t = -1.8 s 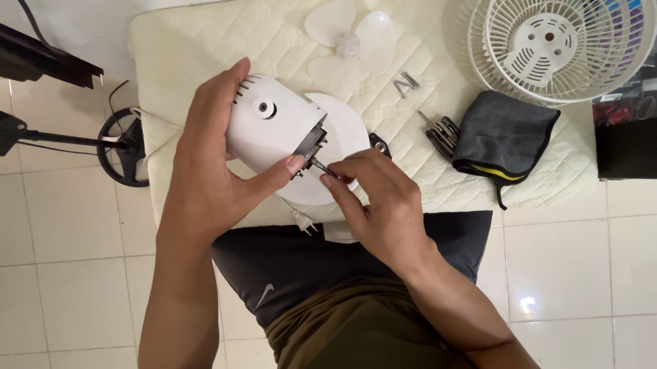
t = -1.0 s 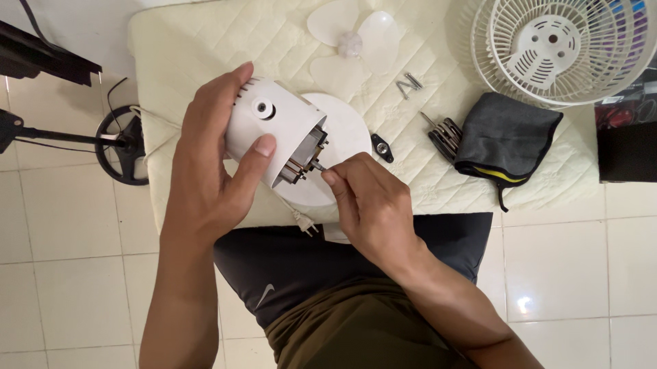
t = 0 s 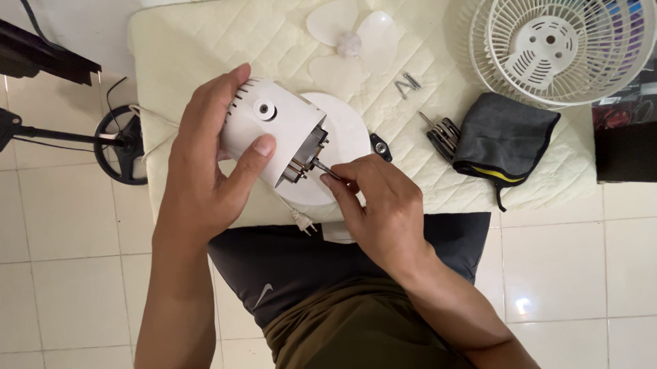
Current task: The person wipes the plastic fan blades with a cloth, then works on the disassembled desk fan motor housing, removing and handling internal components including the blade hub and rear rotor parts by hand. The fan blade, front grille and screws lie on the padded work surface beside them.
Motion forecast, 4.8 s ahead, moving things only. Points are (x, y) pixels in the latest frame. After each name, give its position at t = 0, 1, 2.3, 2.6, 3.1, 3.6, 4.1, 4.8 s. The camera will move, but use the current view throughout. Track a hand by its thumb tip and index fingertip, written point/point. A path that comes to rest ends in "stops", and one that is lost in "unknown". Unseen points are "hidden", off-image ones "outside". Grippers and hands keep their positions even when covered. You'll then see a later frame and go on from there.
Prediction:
white desk fan motor housing with base: (277, 130) (279, 131) (271, 133) (271, 135) (267, 134) (264, 133) (268, 132) (270, 134)
black bearing bracket: (380, 147) (380, 147) (377, 154) (379, 154) (376, 147) (388, 154) (390, 158) (340, 178)
left hand: (269, 137)/(245, 70) (274, 138)/(245, 76) (266, 144)/(233, 83) (269, 143)/(233, 84) (265, 143)/(232, 77) (260, 142)/(227, 76) (264, 139)/(231, 81) (266, 141)/(234, 75)
right hand: (327, 178)/(338, 172) (327, 183)/(342, 167) (378, 168)/(369, 129) (388, 157)/(384, 125) (373, 160)/(375, 129) (401, 152)/(398, 139) (380, 165)/(391, 151) (317, 206)/(340, 144)

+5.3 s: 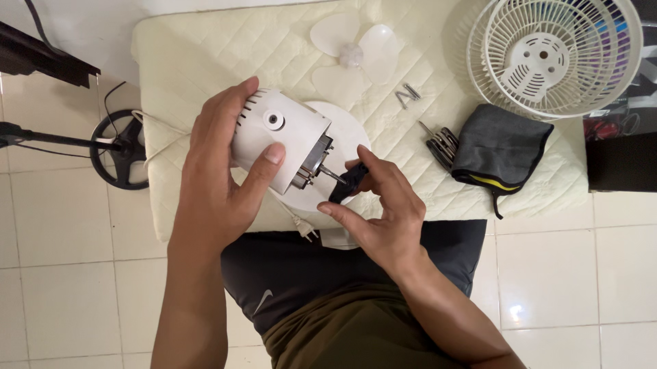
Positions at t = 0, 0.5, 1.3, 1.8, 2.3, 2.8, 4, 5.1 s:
black bearing bracket: (348, 182) (338, 180) (327, 171) (329, 170) (347, 177) (361, 185) (352, 184) (349, 180)
left hand: (280, 146)/(251, 84) (279, 144)/(250, 90) (281, 147)/(252, 87) (307, 166)/(256, 86) stops
right hand: (322, 205)/(362, 145) (315, 212)/(355, 143) (306, 202)/(348, 141) (308, 199)/(350, 136) (324, 201)/(355, 148) (343, 202)/(367, 168) (349, 201)/(358, 159) (342, 196)/(359, 154)

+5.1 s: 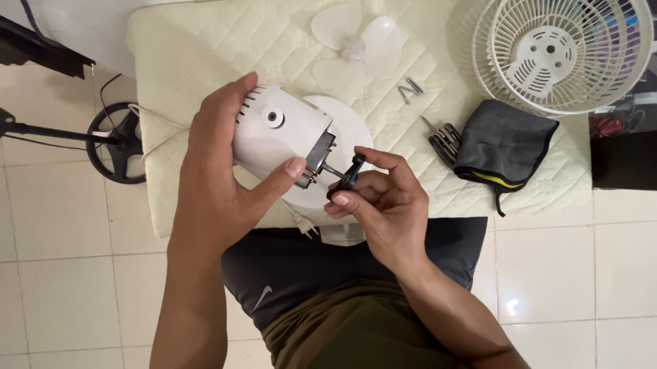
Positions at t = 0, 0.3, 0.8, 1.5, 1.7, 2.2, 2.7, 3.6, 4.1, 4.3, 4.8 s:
black bearing bracket: (348, 177) (348, 176) (348, 173) (332, 168) (331, 168) (328, 168) stops
left hand: (302, 162)/(249, 83) (301, 163)/(250, 83) (304, 161)/(251, 83) (302, 163)/(248, 92) (301, 162)/(247, 91) (303, 160)/(248, 91) (306, 167)/(250, 96) (320, 183)/(261, 86) (317, 181)/(258, 85) stops
right hand: (341, 194)/(358, 151) (338, 194)/(358, 150) (338, 193)/(356, 149) (322, 186)/(345, 145) (320, 188)/(345, 144) (322, 198)/(351, 140) (313, 195)/(345, 139) (334, 185)/(344, 167) (336, 177)/(343, 175) (338, 174)/(344, 179) (346, 164)/(345, 206)

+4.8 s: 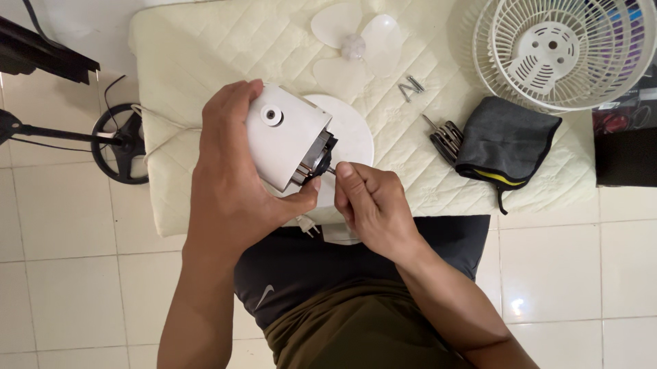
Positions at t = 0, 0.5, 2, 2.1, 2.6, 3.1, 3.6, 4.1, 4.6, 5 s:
black bearing bracket: (322, 163) (322, 163) (337, 176) (338, 177) (378, 165) (377, 153) (377, 174) (374, 174) (372, 174) (369, 179)
right hand: (343, 163)/(343, 205) (335, 178)/(333, 182) (315, 199)/(353, 145) (317, 200)/(356, 146) (355, 188)/(391, 143) (360, 173)/(386, 130) (353, 200)/(387, 143) (349, 207)/(383, 143) (352, 205)/(379, 142) (355, 210)/(372, 147)

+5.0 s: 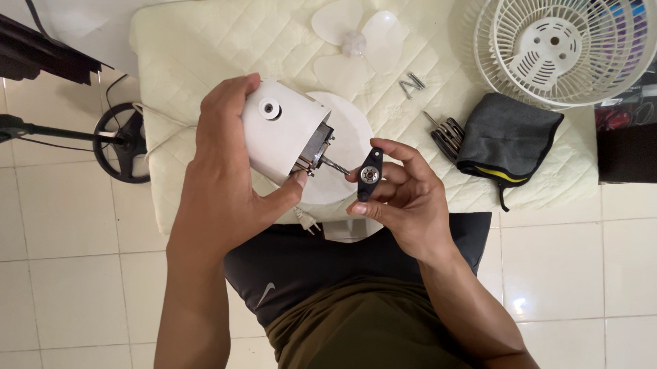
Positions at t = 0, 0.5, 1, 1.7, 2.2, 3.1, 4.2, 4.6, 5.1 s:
white desk fan motor housing with base: (282, 127) (281, 126) (284, 129) (282, 131) (285, 133) (284, 134) (257, 88) (259, 85) (263, 106)
black bearing bracket: (370, 174) (364, 170) (352, 172) (343, 172) (324, 164) (323, 165) (283, 101) (309, 109) (312, 127)
metal rotor with shaft: (327, 161) (327, 161) (327, 161) (327, 161) (327, 161) (327, 161) (327, 161) (321, 119) (320, 135)
left hand: (301, 175)/(251, 78) (301, 173)/(252, 80) (301, 174)/(252, 81) (300, 179)/(251, 82) (302, 180)/(254, 86) (320, 181)/(254, 85) (277, 121)/(223, 25) (305, 127)/(212, 37) (307, 143)/(225, 67)
right hand: (356, 206)/(373, 142) (346, 202)/(370, 139) (333, 202)/(362, 142) (322, 203)/(356, 141) (306, 191)/(340, 129) (312, 188)/(336, 130) (306, 164)/(322, 83) (329, 138)/(340, 111) (329, 143)/(336, 132)

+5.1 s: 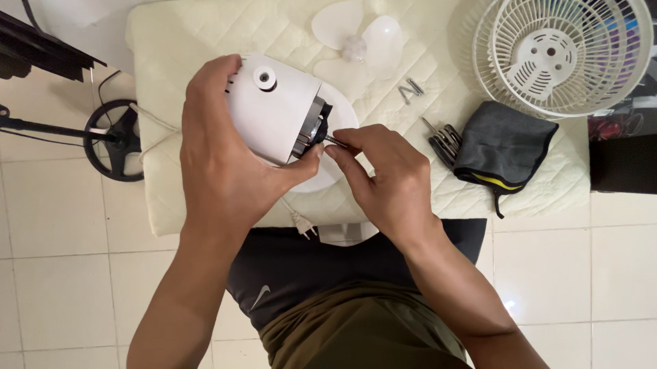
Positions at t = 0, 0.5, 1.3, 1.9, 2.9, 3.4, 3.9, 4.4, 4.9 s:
black bearing bracket: (319, 131) (320, 134) (322, 132) (322, 132) (326, 133) (342, 138) (380, 154) (389, 176) (374, 195)
metal rotor with shaft: (331, 139) (325, 141) (332, 138) (332, 140) (321, 130) (329, 136) (370, 149) (381, 174) (364, 196)
left hand: (312, 147)/(236, 70) (313, 149)/(235, 75) (321, 150)/(240, 72) (322, 149)/(239, 74) (321, 171)/(242, 65) (320, 179)/(239, 66) (325, 183)/(226, 56) (366, 204)/(345, 161) (346, 196)/(351, 178)
right hand: (335, 148)/(342, 137) (338, 146)/(341, 143) (353, 141)/(341, 141) (344, 148)/(339, 145) (339, 141)/(341, 138) (350, 150)/(352, 146) (392, 159)/(392, 160) (402, 182)/(405, 183) (375, 209)/(380, 170)

